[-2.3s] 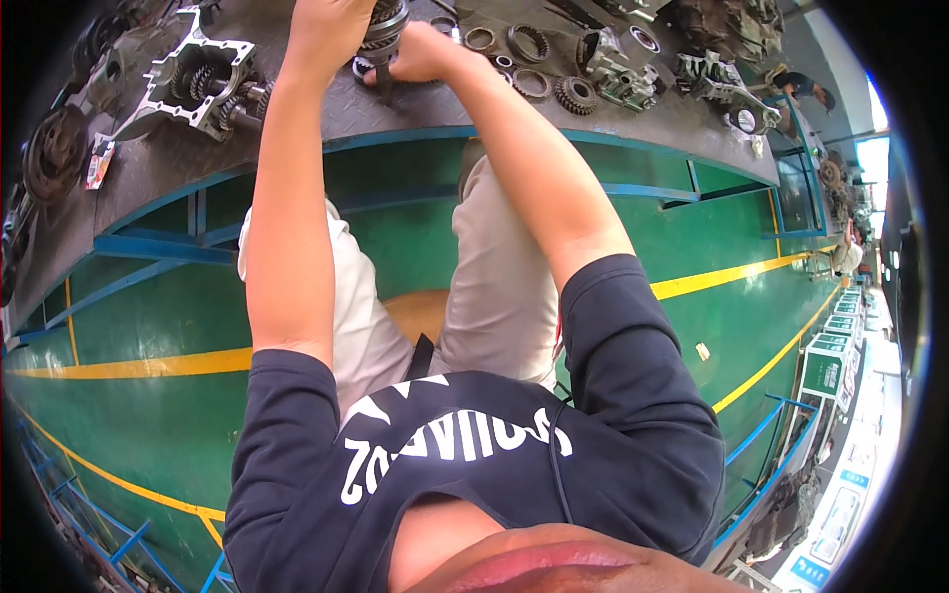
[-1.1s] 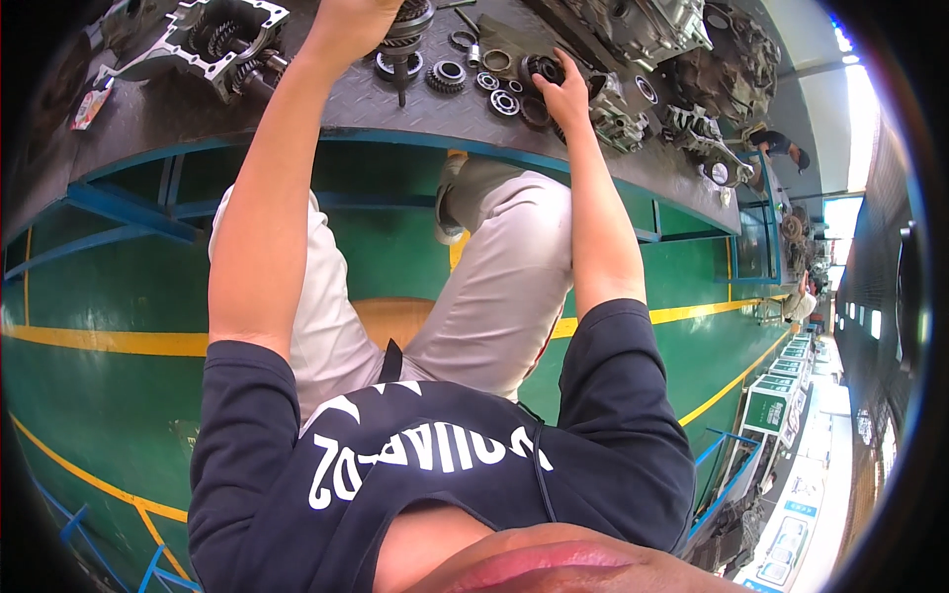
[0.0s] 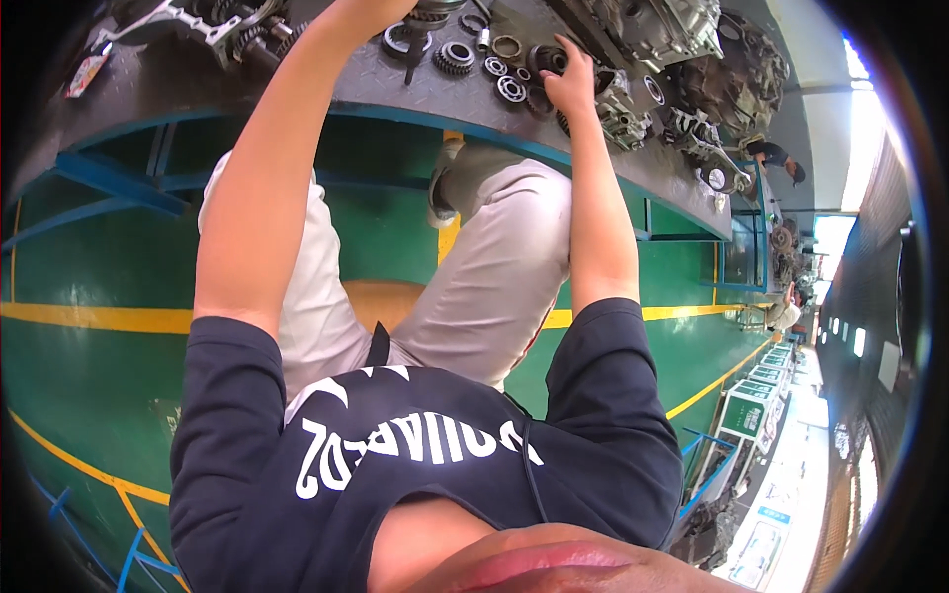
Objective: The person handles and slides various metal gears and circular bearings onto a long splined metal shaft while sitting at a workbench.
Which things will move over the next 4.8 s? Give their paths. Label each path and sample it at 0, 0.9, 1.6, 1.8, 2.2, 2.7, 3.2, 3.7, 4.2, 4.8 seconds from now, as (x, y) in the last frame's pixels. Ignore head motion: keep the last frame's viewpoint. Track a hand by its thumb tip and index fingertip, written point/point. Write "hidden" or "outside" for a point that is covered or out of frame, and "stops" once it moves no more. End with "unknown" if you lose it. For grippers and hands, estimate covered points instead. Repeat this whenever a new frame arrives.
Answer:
long splined shaft with gear stack: (430, 10) (409, 43) outside outside outside outside outside outside outside outside
dark synchronizer hub: (552, 61) (554, 64) outside outside hidden outside outside outside outside outside
left hand: outside outside outside outside outside outside outside (519, 9)/outside outside outside

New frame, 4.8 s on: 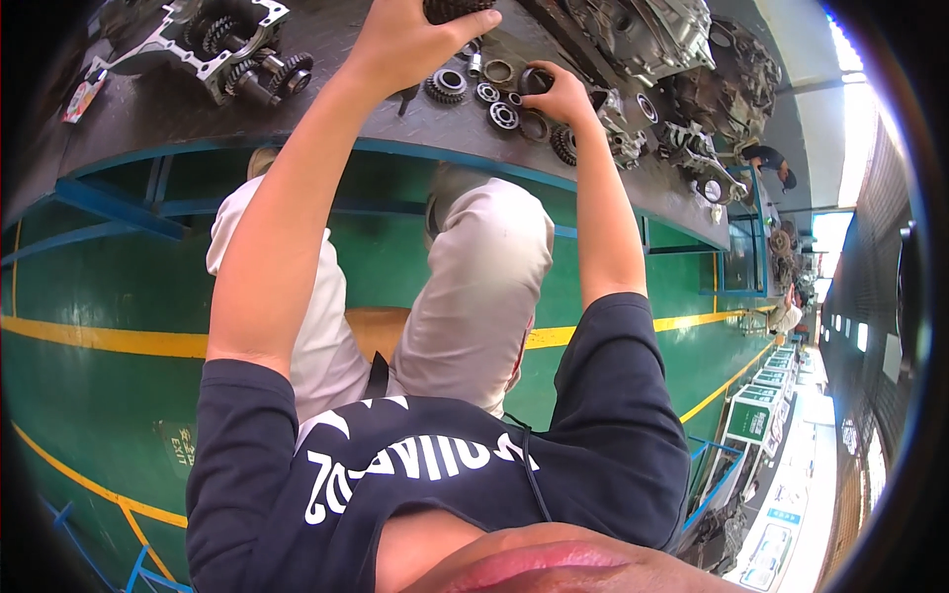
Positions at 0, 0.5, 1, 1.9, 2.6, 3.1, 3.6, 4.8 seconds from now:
long splined shaft with gear stack: (452, 9) outside outside outside (457, 4) (439, 4) outside outside
wide internally toothed synchronizer sleeve: (537, 83) (591, 18) (565, 2) outside outside outside outside outside
left hand: (497, 15)/outside outside (513, 15)/outside (519, 10)/outside (504, 26)/outside (467, 25)/outside (461, 17)/outside outside
right hand: (525, 102)/(533, 65) (604, 21)/outside unknown

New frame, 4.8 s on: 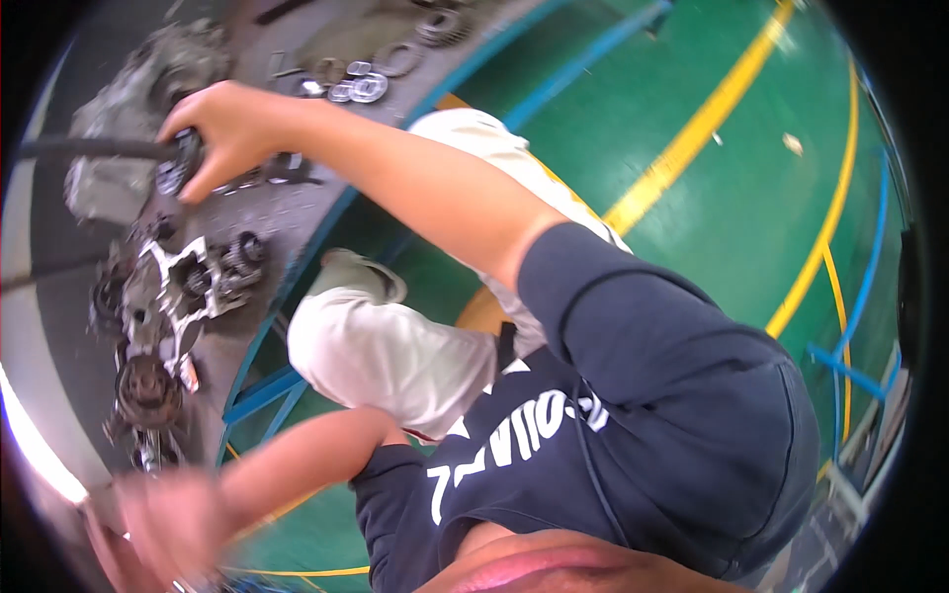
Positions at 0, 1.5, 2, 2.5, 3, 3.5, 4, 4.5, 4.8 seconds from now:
long splined shaft with gear stack: (181, 160) (195, 148) (215, 188) (202, 180) (204, 188) (197, 167) (188, 162) (182, 148) (174, 160)
wide internally toothed synchronizer sleeve: (181, 162) (186, 146) (187, 162) (188, 176) (194, 188) (188, 160) (187, 161) (180, 147) (173, 162)
thin bronze synchronizer ring: (396, 58) (396, 58) (396, 58) (396, 58) (396, 58) (398, 53) (298, 90) (149, 196) (143, 210)
left hand: (161, 256)/(95, 263) (146, 159)/(134, 148) (141, 173)/(126, 167) (144, 187)/(132, 163) (140, 209)/(137, 180) (146, 174)/(149, 149) (196, 124)/(138, 176) (192, 111)/(120, 185) (198, 106)/(122, 196)
right hand: (192, 198)/(167, 142) (194, 188)/(165, 134) (242, 182)/(192, 103) (337, 88)/(315, 62) (442, 8)/outside (418, 64)/(399, 35) unknown

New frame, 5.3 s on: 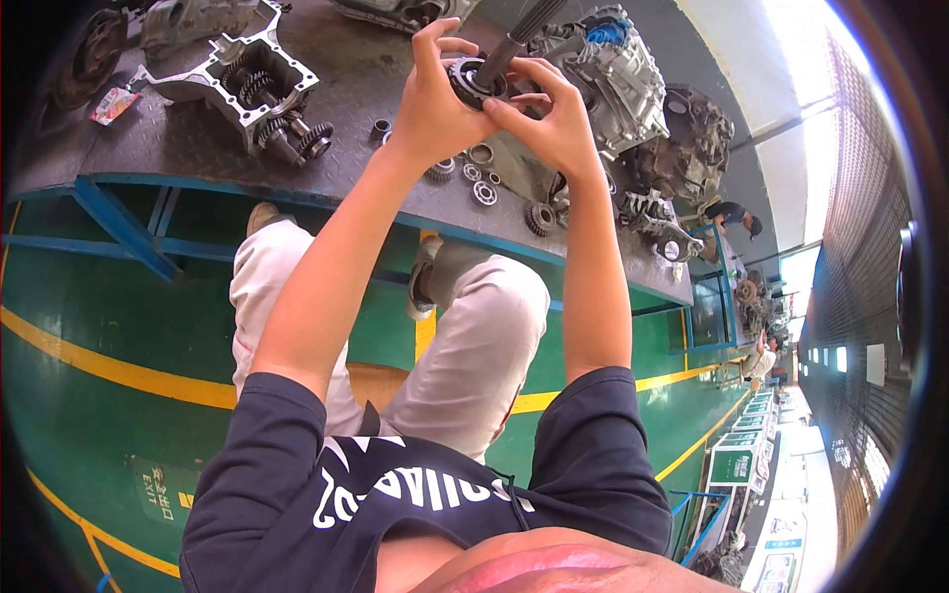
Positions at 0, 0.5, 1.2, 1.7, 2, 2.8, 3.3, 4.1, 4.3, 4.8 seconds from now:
long splined shaft with gear stack: (476, 83) (468, 86) (441, 116) (461, 89) (469, 84) (489, 102) (485, 96) (477, 85) stops
wide internally toothed synchronizer sleeve: (474, 83) (469, 85) (464, 85) (460, 86) (469, 82) (489, 102) (485, 96) (476, 86) stops
thin bronze synchronizer ring: (480, 80) (477, 81) (472, 79) (469, 78) (476, 75) (496, 98) (489, 92) hidden hidden hidden
large helical gear: (540, 218) (540, 218) (540, 218) (541, 217) (567, 179) hidden hidden (469, 74) stops
left hand: (512, 105)/(455, 25) (510, 96)/(468, 37) (492, 86)/(468, 56) (498, 99)/(469, 60) (502, 106)/(470, 58) (517, 129)/(491, 80) (519, 126)/(486, 74) (522, 108)/(472, 56) (517, 98)/(471, 52) (516, 110)/(468, 57)
right hand: (487, 108)/(499, 65) (527, 97)/(498, 81) (518, 196)/(542, 173) (524, 215)/(545, 206) (595, 181)/(564, 157) outside (610, 7)/outside (514, 72)/(507, 46) (505, 74)/(502, 50) (498, 83)/(510, 51)

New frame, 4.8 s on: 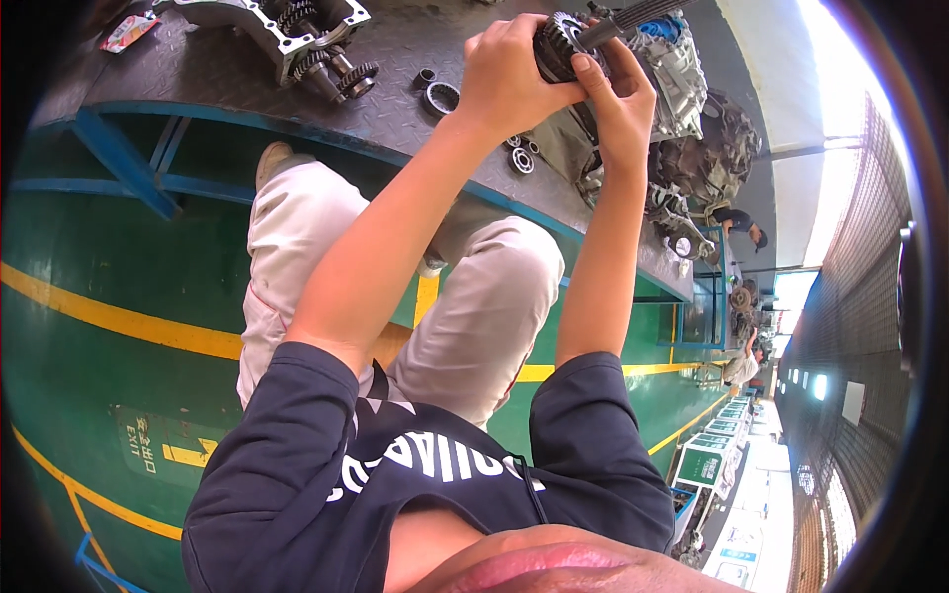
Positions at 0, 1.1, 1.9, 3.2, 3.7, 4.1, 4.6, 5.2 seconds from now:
long splined shaft with gear stack: (553, 52) (568, 58) (567, 62) (504, 84) (494, 74) (481, 53) (467, 44) (475, 41)
wide internally toothed synchronizer sleeve: (549, 53) (564, 60) (567, 63) hidden hidden (485, 35) (474, 26) (484, 24)
large helical gear: (566, 43) (585, 46) hidden (572, 147) (548, 169) (549, 174) hidden hidden
left hand: (586, 87)/(547, 24) (605, 86)/(567, 34) (604, 86)/(573, 42) (552, 51)/(539, 22) (538, 35)/(527, 14) (513, 22)/outside (493, 22)/outside (504, 19)/(493, 1)
right hand: (578, 57)/(590, 28) (589, 63)/(606, 36) (775, 20)/outside (551, 146)/(567, 137) (526, 178)/(548, 155) (468, 136)/(491, 110) (466, 119)/(474, 104) (448, 116)/(451, 99)

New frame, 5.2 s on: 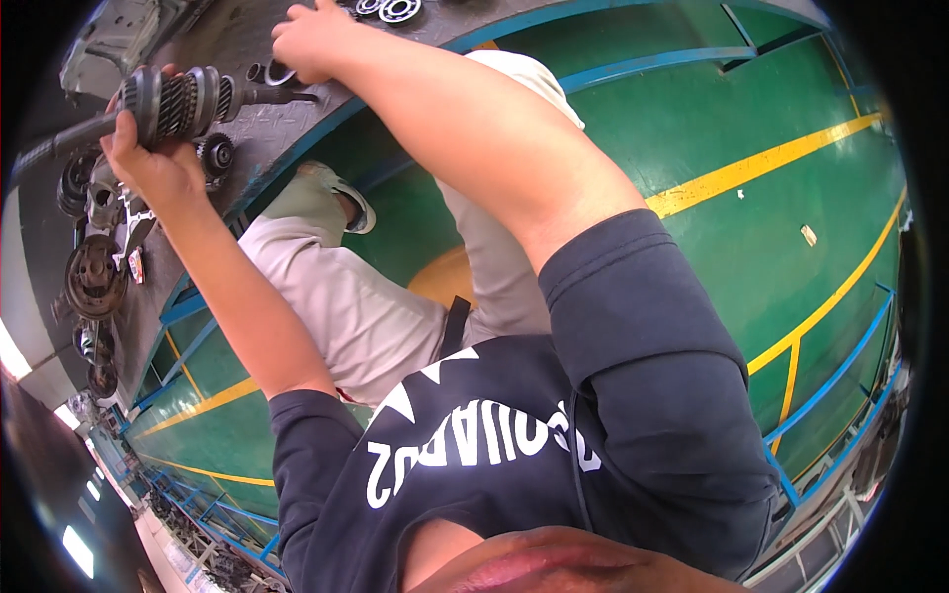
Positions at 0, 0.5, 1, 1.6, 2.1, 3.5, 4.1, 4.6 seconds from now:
long splined shaft with gear stack: (163, 107) (195, 85) (203, 68) (173, 49) (179, 21) outside outside outside
wide internally toothed synchronizer sleeve: (144, 107) (173, 91) (172, 72) (171, 48) (179, 21) outside outside outside
thin bronze synchronizer ring: hidden hidden hidden (162, 45) (174, 19) outside hidden hidden
dark roller bearing ring: (280, 70) (302, 16) stops
left hand: (123, 115)/(131, 89) (145, 85)/(139, 78) (157, 57)/(151, 57) (175, 17)/(164, 24) outside outside outside outside
right hand: (303, 69)/(291, 56) outside (441, 4)/outside (449, 2)/outside outside unknown

